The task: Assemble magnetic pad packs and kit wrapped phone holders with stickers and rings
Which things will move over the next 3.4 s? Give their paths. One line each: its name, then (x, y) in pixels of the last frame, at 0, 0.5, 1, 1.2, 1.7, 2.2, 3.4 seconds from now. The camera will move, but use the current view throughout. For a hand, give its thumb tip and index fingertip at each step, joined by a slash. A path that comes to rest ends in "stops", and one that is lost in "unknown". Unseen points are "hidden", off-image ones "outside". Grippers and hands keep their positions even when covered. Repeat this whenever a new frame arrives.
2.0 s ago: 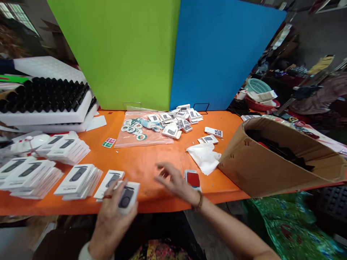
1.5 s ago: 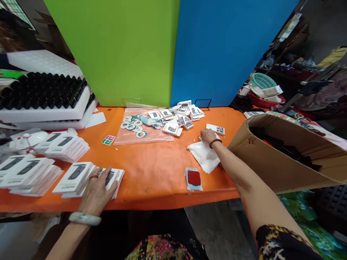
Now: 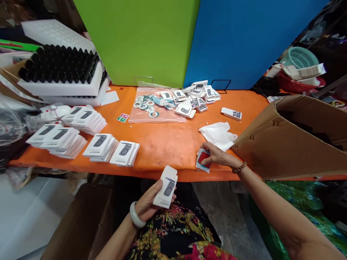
white magnetic pad retail box: (166, 188) (168, 193) (167, 195) (167, 207) (166, 210) (161, 210) (162, 218)
red pad in clear wrapper: (204, 159) (181, 168) (171, 175) (167, 186) hidden hidden hidden
left hand: (164, 179)/(173, 182) (161, 180)/(177, 188) (159, 185)/(179, 193) (165, 193)/(179, 189) (169, 208)/(177, 193) (162, 208)/(157, 191) (163, 203)/(161, 201)
right hand: (203, 161)/(202, 152) (180, 164)/(182, 158) (169, 175)/(171, 164) (167, 186)/(164, 178) (168, 199)/(165, 195) (168, 203)/(166, 191) (165, 202)/(166, 202)

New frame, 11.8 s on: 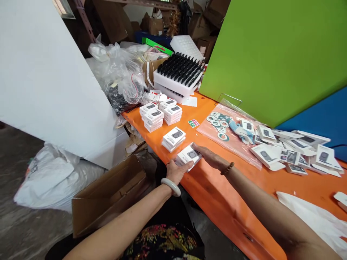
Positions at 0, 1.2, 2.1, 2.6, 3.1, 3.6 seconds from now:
stack of white retail boxes: (188, 157) (207, 164) (207, 163) (203, 163) (201, 173) (132, 180)
right hand: (193, 144)/(187, 152) (230, 154)/(215, 145) (216, 161)/(211, 145) (205, 173)/(199, 152) (197, 174)/(187, 157) (135, 184)/(123, 172)

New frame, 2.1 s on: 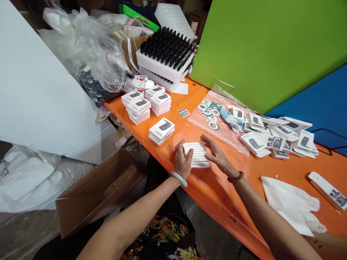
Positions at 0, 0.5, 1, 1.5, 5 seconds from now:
stack of white retail boxes: (196, 155) (192, 154) (191, 164) (123, 175) (136, 173)
left hand: (191, 148)/(185, 139) (197, 172)/(189, 141) (187, 179)/(179, 151) (115, 195)/(101, 168) (127, 175)/(127, 175)
right hand: (204, 153)/(200, 137) (193, 165)/(187, 144) (186, 166)/(175, 151) (121, 181)/(107, 170) (127, 179)/(127, 177)

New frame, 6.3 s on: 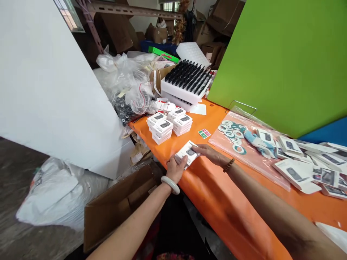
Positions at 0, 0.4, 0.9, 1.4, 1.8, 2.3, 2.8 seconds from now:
stack of white retail boxes: (187, 155) (203, 169) (203, 169) (203, 167) (203, 167) (187, 182) (135, 193)
left hand: (188, 156)/(181, 153) (201, 184)/(192, 163) (218, 187)/(193, 158) (213, 181)/(189, 154) (210, 182)/(191, 153) (195, 191)/(177, 165) (121, 188)/(135, 190)
right hand: (193, 147)/(189, 153) (215, 156)/(203, 152) (217, 152)/(200, 148) (215, 153)/(202, 152) (208, 177)/(201, 151) (193, 181)/(177, 170) (141, 197)/(131, 184)

